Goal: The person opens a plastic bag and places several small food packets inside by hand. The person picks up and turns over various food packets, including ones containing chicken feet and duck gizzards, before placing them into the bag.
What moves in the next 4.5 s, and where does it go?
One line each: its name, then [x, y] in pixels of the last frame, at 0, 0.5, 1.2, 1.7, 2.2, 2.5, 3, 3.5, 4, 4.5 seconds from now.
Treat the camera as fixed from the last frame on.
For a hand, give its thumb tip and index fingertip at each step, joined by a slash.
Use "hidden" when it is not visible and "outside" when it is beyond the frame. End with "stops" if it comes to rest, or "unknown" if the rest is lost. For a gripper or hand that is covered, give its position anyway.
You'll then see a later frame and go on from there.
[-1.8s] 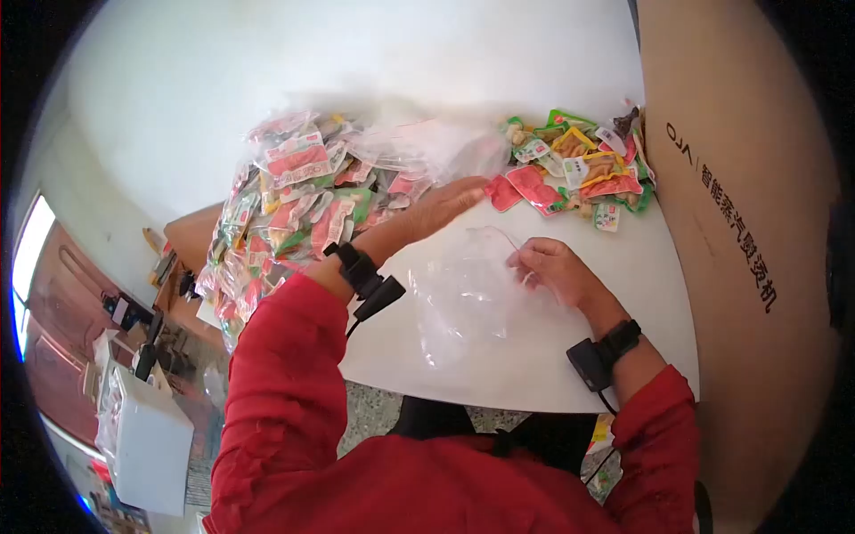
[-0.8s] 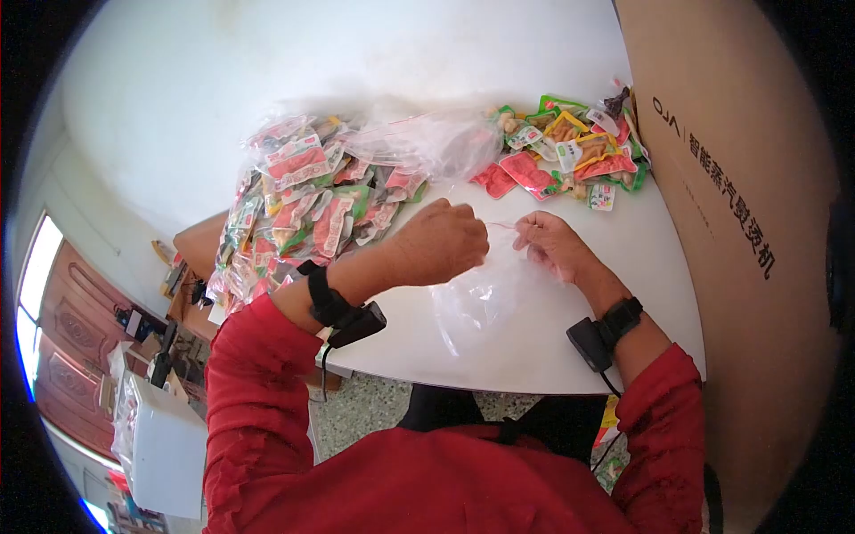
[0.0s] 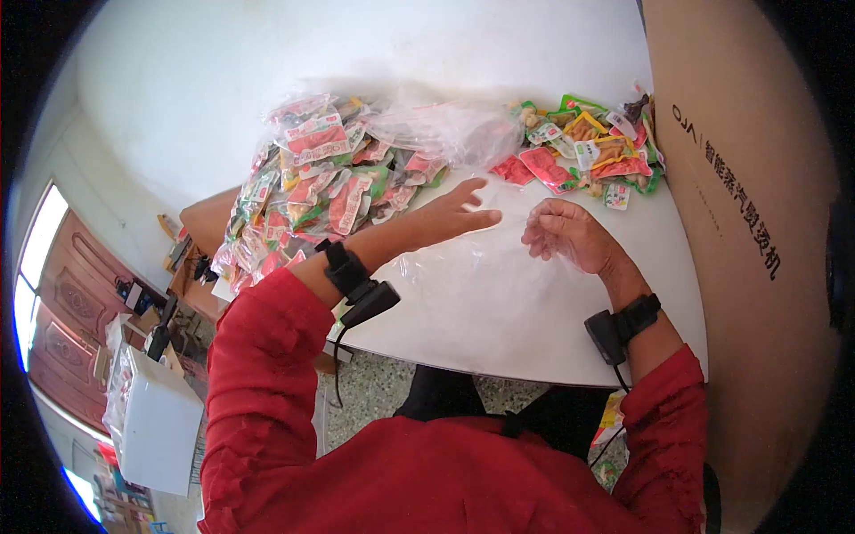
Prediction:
clear zip plastic bag: [478, 283] [492, 257] [504, 264] [466, 255] stops
green-edged packet of pale food: [607, 194] [607, 194] [607, 194] [606, 191] [592, 187] [567, 227] [558, 223] [559, 231] [560, 233] [557, 225]
left hand: [496, 221]/[488, 187] [459, 285]/[456, 279] [536, 214]/[543, 206] [532, 212]/[543, 206] [530, 213]/[536, 199] [549, 221]/[564, 217] [551, 223]/[561, 214] [543, 211]/[554, 230] [543, 209]/[555, 229] [538, 205]/[550, 223]
right hand: [544, 216]/[534, 225] [561, 198]/[552, 210] [559, 206]/[557, 217] [609, 211]/[610, 195] [619, 175]/[616, 159] [591, 189]/[581, 176] [564, 196]/[556, 196] [567, 194]/[558, 204] [577, 195]/[565, 202] [569, 197]/[567, 206]

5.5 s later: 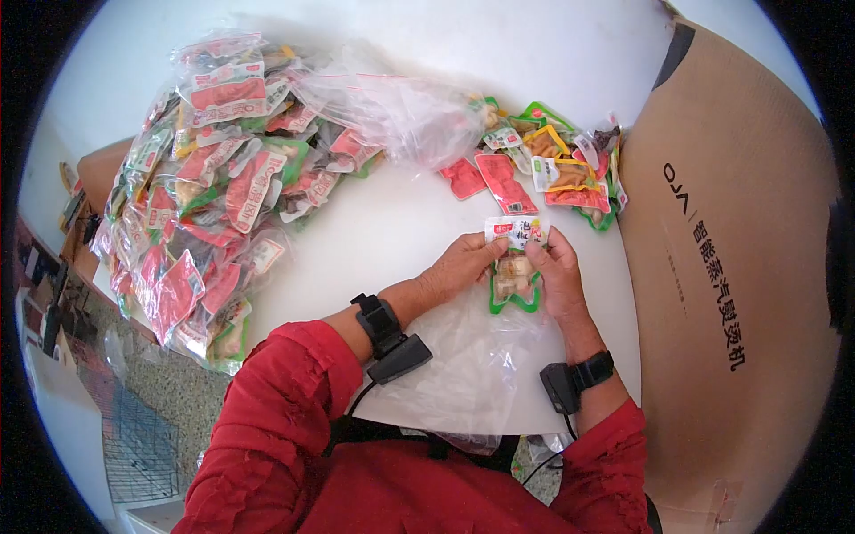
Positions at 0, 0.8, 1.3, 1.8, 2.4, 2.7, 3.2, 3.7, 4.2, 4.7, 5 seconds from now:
green-edged packet of pale food: [516, 263] [518, 267] [518, 270] [520, 269] [544, 245] [529, 233] [539, 244] stops
left hand: [505, 237]/[516, 254] [502, 242]/[499, 267] [499, 243]/[503, 266] [500, 239]/[504, 265] [519, 277]/[519, 229] [499, 246]/[514, 228] [515, 242]/[537, 263] [520, 257]/[524, 256] [528, 269]/[534, 264] [524, 258]/[528, 268] [522, 259]/[526, 268]

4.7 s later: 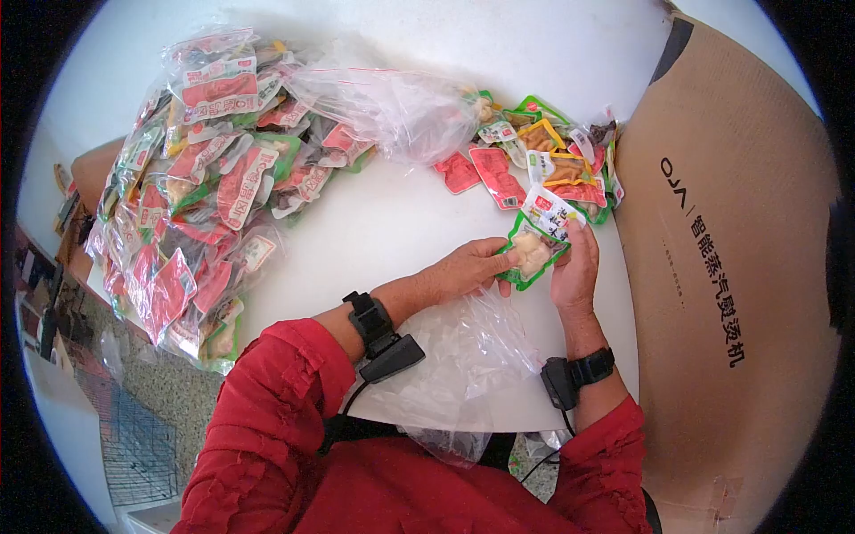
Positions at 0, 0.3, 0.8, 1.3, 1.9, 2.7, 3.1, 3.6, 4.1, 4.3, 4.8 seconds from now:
clear zip plastic bag: [468, 366] [468, 366] [468, 366] [490, 355] [482, 350] [470, 352] [484, 342] [478, 338] [465, 340] [468, 337] [472, 340]
green-edged packet of pale food: [537, 238] [537, 238] [538, 238] [556, 222] [523, 258] [482, 320] [479, 351] stops
left hand: [519, 253]/[523, 263] [517, 254]/[522, 263] [517, 253]/[521, 263] [511, 255]/[511, 231] [504, 258]/[503, 250] [510, 258]/[506, 249] [502, 239]/[494, 232] [494, 247]/[493, 249] [498, 246]/[496, 248] [497, 241]/[496, 243] [494, 244]/[497, 235]
right hand: [576, 220]/[561, 211] [577, 221]/[562, 212] [580, 221]/[564, 213] [586, 218]/[580, 207] [548, 234]/[540, 215] [516, 263]/[500, 258] [519, 264]/[507, 268] [547, 236]/[539, 228] [565, 175]/[570, 149] [562, 181]/[563, 144] [560, 176]/[561, 162]

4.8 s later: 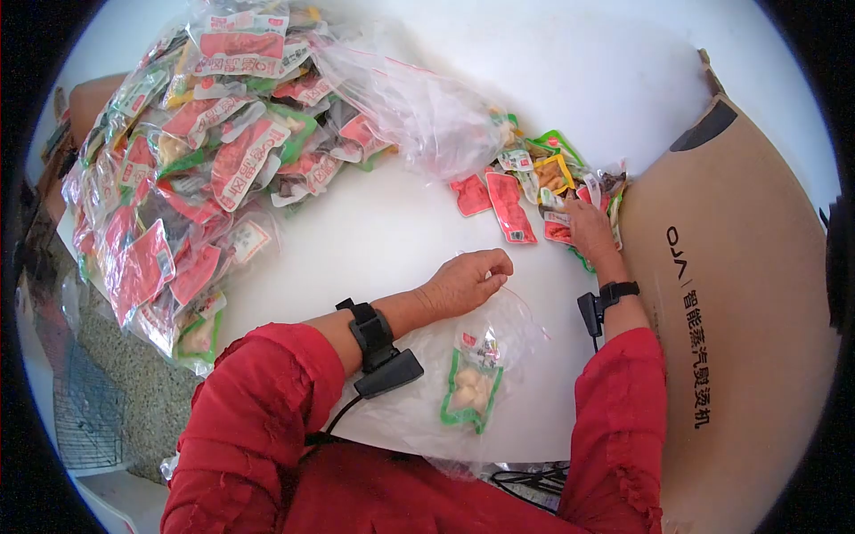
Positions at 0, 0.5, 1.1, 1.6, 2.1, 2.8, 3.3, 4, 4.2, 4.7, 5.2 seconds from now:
yellow-edged packet of brown chicken pieces: [557, 202] [528, 259] [522, 269] [520, 268] [527, 271] [525, 255] [531, 263] [526, 271] [526, 273] [531, 284] [547, 277]
left hand: [503, 280]/[506, 271] [510, 267]/[511, 262] [505, 263]/[507, 264] [492, 265]/[493, 250] [496, 279]/[512, 263] [526, 290]/[520, 264] [527, 285]/[530, 284] [530, 308]/[538, 288] [528, 308]/[537, 286] [526, 319]/[536, 305] [522, 309]/[533, 299]
right hand: [568, 219]/[571, 204] [543, 255]/[532, 239] [532, 277]/[523, 260] [526, 274]/[522, 258] [541, 276]/[528, 261] [549, 282]/[541, 249] [549, 276]/[541, 274] [554, 276]/[542, 283] [550, 278]/[538, 278] [557, 276]/[543, 267] [577, 270]/[562, 257]

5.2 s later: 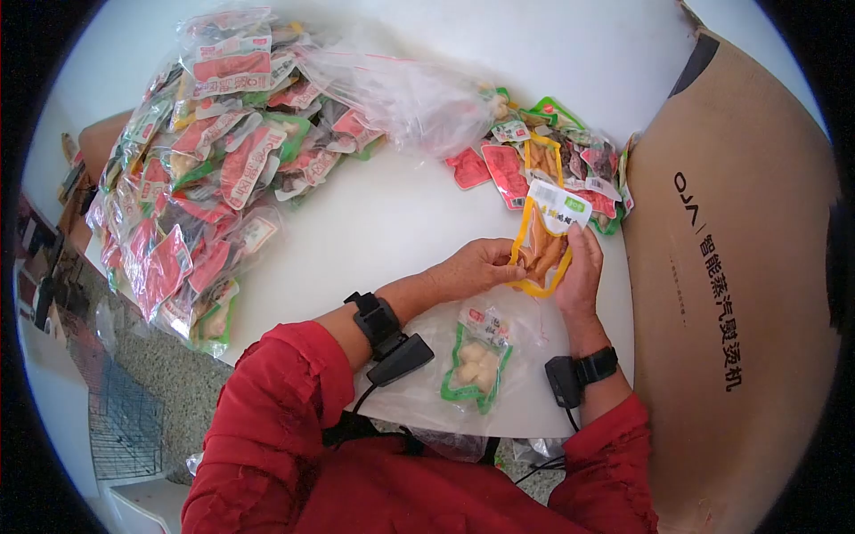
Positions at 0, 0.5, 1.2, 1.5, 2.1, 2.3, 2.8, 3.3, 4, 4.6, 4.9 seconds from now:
left hand: [524, 271]/[535, 261] [521, 269]/[531, 249] [512, 269]/[521, 245] [511, 268]/[520, 244] [515, 269]/[518, 248] [511, 270]/[519, 245] [513, 269]/[517, 248] [514, 274]/[517, 249] [512, 273]/[520, 240] [519, 267]/[525, 229] [519, 282]/[542, 233]
right hand: [577, 226]/[561, 215] [578, 227]/[563, 220] [576, 227]/[558, 225] [575, 228]/[560, 220] [573, 229]/[561, 219] [572, 229]/[562, 218] [572, 231]/[564, 219] [570, 231]/[562, 220] [572, 232]/[563, 219] [555, 229]/[556, 216] [557, 231]/[551, 218]

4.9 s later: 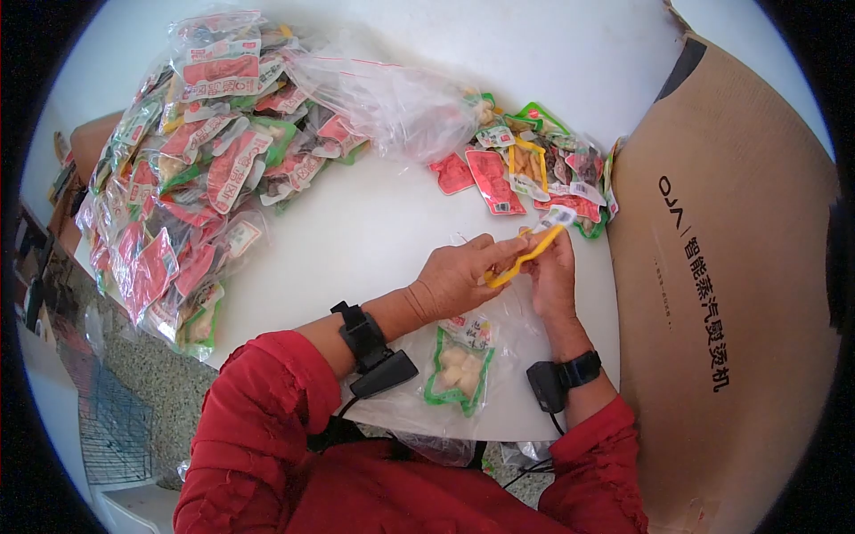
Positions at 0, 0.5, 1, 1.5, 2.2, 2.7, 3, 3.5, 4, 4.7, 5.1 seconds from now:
clear zip plastic bag: [457, 360] [457, 360] [457, 360] [461, 355] [449, 351] [429, 350] [434, 348] [447, 340] stops
green-edged packet of pale food: [460, 363] [460, 363] [460, 363] [460, 363] [458, 381] [445, 374] [446, 375] [457, 380] stops
yellow-edged packet of brown chicken pieces: [532, 247] [524, 230] [529, 233] [522, 245] [451, 316] [413, 332] [419, 331] [429, 335] stops
left hand: [502, 286]/[524, 237] [501, 284]/[517, 237] [482, 254]/[482, 237] [492, 272]/[491, 262] [493, 261]/[490, 256] [487, 250]/[482, 249] [484, 241]/[482, 240] [479, 254]/[476, 252] [485, 257]/[477, 255] [481, 240]/[473, 255] [482, 245]/[474, 254]
right hand: [540, 235]/[535, 222] [574, 226]/[540, 206] [561, 228]/[548, 216] [546, 234]/[536, 227] [487, 269]/[482, 241] [480, 283]/[463, 271] [514, 244]/[501, 241] [518, 244]/[508, 241] [515, 247]/[503, 245] [595, 239]/[595, 231] [589, 243]/[590, 232]

